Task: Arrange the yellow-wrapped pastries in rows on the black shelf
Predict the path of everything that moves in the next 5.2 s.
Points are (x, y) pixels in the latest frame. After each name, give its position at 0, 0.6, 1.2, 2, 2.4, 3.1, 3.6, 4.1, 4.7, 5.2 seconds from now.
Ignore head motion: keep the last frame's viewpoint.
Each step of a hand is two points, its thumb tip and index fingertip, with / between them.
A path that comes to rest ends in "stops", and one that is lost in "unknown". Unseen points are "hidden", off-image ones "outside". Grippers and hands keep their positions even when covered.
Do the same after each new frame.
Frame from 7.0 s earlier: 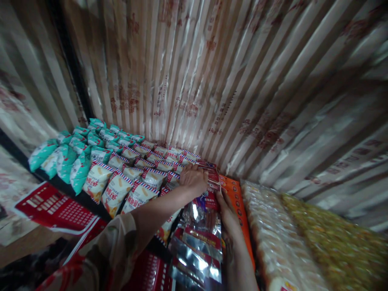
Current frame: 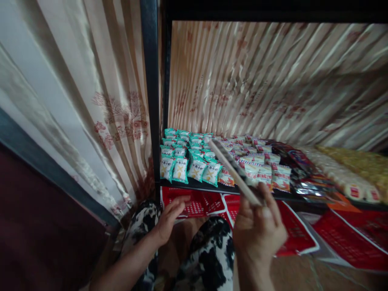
smartphone in a white case: hidden (185, 196) (190, 179) (183, 176) stops
left hand: (183, 202)/(189, 199) (173, 190)/(190, 191) (181, 175)/(193, 175) (174, 175)/(181, 174) (176, 173)/(186, 172) stops

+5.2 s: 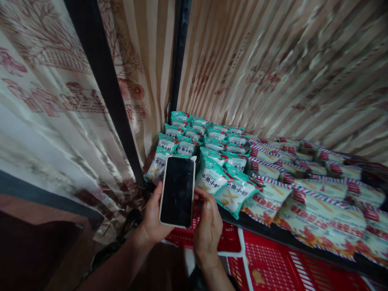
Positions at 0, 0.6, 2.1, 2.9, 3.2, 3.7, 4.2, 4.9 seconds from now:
smartphone in a white case: (178, 192) (181, 189) (179, 183) (180, 186) stops
left hand: (165, 181)/(184, 188) (167, 179)/(191, 187) (167, 177)/(186, 179) stops

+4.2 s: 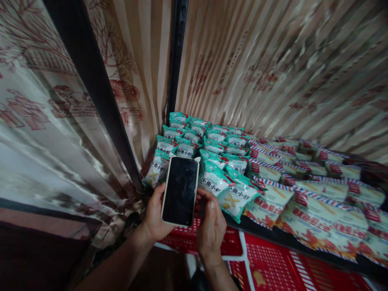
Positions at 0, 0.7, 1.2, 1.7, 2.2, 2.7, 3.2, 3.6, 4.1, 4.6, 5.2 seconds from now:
smartphone in a white case: (181, 192) (181, 192) (180, 193) (175, 200) (174, 198) (174, 195) (177, 195) (180, 196) stops
left hand: (169, 183)/(187, 188) (170, 183)/(187, 188) (169, 185)/(185, 189) (165, 192)/(178, 196) (161, 191)/(178, 190) (161, 189)/(175, 188) (165, 189)/(183, 187) (167, 189)/(187, 189) (166, 189)/(180, 189) stops
right hand: (211, 202)/(198, 193) (212, 202)/(199, 193) (210, 203)/(197, 195) (207, 209)/(193, 200) (210, 207)/(193, 199) (208, 204)/(194, 195) (211, 205)/(203, 194) (216, 211)/(201, 199) (212, 217)/(194, 202) (208, 219)/(190, 204) (205, 221)/(188, 207)

